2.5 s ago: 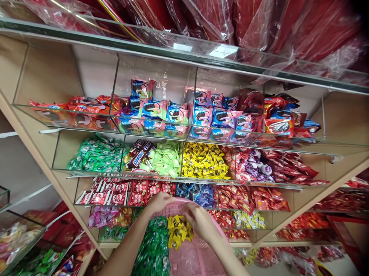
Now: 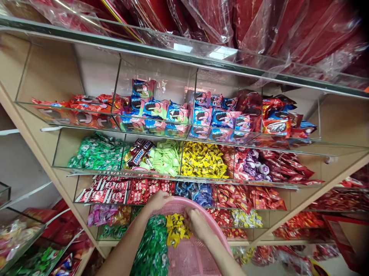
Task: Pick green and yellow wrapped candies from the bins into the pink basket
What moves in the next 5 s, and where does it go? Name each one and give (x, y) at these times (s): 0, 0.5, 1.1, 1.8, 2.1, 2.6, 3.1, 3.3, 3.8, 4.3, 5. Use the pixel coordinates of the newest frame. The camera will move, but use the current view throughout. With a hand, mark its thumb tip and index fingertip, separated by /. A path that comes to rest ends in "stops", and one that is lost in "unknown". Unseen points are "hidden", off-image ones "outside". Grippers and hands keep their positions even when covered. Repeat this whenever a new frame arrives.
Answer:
yellow wrapped candy: hidden hidden hidden (221, 159) (222, 164) (183, 208) (183, 216) hidden hidden hidden hidden
right hand: (191, 220)/(187, 220) (189, 222)/(185, 216) (226, 163)/(223, 163) (223, 163)/(222, 163) (220, 162)/(219, 162) (190, 208)/(188, 210) (190, 215)/(186, 216) (186, 213)/(184, 212) (215, 170)/(219, 172) (215, 170)/(219, 175) (213, 178)/(211, 181)

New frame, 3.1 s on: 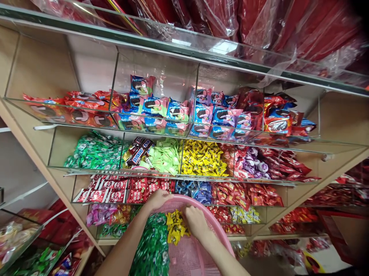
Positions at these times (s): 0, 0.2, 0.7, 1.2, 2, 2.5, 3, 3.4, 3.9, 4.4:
yellow wrapped candy: hidden hidden hidden (216, 168) (216, 175) (186, 210) (186, 213) hidden hidden hidden
right hand: (190, 213)/(186, 214) (186, 212)/(185, 211) (215, 168)/(219, 170) (215, 169)/(219, 173) (214, 177)/(212, 179) (190, 207)/(187, 215) (190, 211)/(189, 215) (194, 200)/(191, 200) (212, 165)/(208, 157) (215, 163)/(211, 156)

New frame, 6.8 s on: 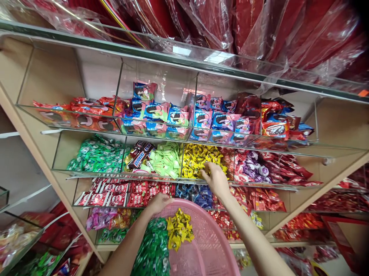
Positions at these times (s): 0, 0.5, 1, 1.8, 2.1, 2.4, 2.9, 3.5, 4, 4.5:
yellow wrapped candy: hidden (205, 167) (174, 208) (171, 216) hidden hidden hidden hidden hidden hidden
yellow wrapped candy: hidden hidden hidden hidden hidden hidden (198, 167) (177, 216) (170, 227) (170, 226)
right hand: (203, 170)/(203, 166) (205, 170)/(206, 167) (178, 211)/(175, 211) (171, 218)/(171, 218) (175, 204)/(175, 206) (197, 169)/(201, 169) (198, 170)/(200, 168) (183, 219)/(180, 217) (174, 235)/(172, 235) (174, 235)/(173, 233)

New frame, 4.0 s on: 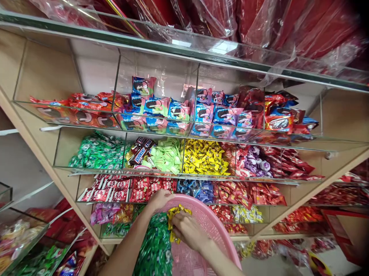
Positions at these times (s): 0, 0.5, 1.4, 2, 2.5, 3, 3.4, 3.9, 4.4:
yellow wrapped candy: hidden hidden (214, 161) (216, 170) (185, 219) hidden hidden hidden hidden
right hand: (176, 229)/(174, 229) (176, 229)/(175, 227) (214, 162)/(213, 160) (210, 172)/(211, 170) (194, 228)/(187, 225) unknown

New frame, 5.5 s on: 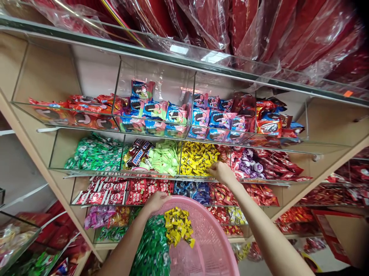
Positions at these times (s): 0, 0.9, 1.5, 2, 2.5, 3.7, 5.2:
pink plastic basket: (182, 242) (180, 248) (180, 245) (181, 244) (182, 244) (180, 246) (178, 225)
yellow wrapped candy: (209, 169) (172, 232) (171, 228) hidden hidden hidden hidden
yellow wrapped candy: hidden hidden hidden hidden (208, 173) (189, 221) hidden
right hand: (209, 169)/(211, 173) (173, 232)/(175, 237) (175, 233)/(174, 233) (201, 180)/(200, 176) (207, 179)/(206, 173) (195, 219)/(191, 214) (198, 169)/(198, 165)

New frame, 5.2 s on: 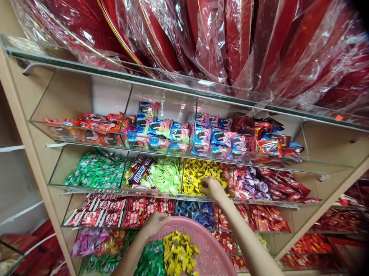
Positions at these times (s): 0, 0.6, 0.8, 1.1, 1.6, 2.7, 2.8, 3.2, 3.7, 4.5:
pink plastic basket: (180, 255) (182, 259) (183, 260) (184, 266) (183, 274) outside outside outside (182, 275) (184, 272)
yellow wrapped candy: hidden (205, 184) (206, 182) (212, 179) (181, 241) (181, 250) hidden hidden hidden hidden
right hand: (202, 187)/(202, 182) (205, 183)/(203, 182) (206, 182)/(205, 182) (213, 180)/(211, 180) (181, 245)/(182, 247) (188, 251)/(183, 248) unknown

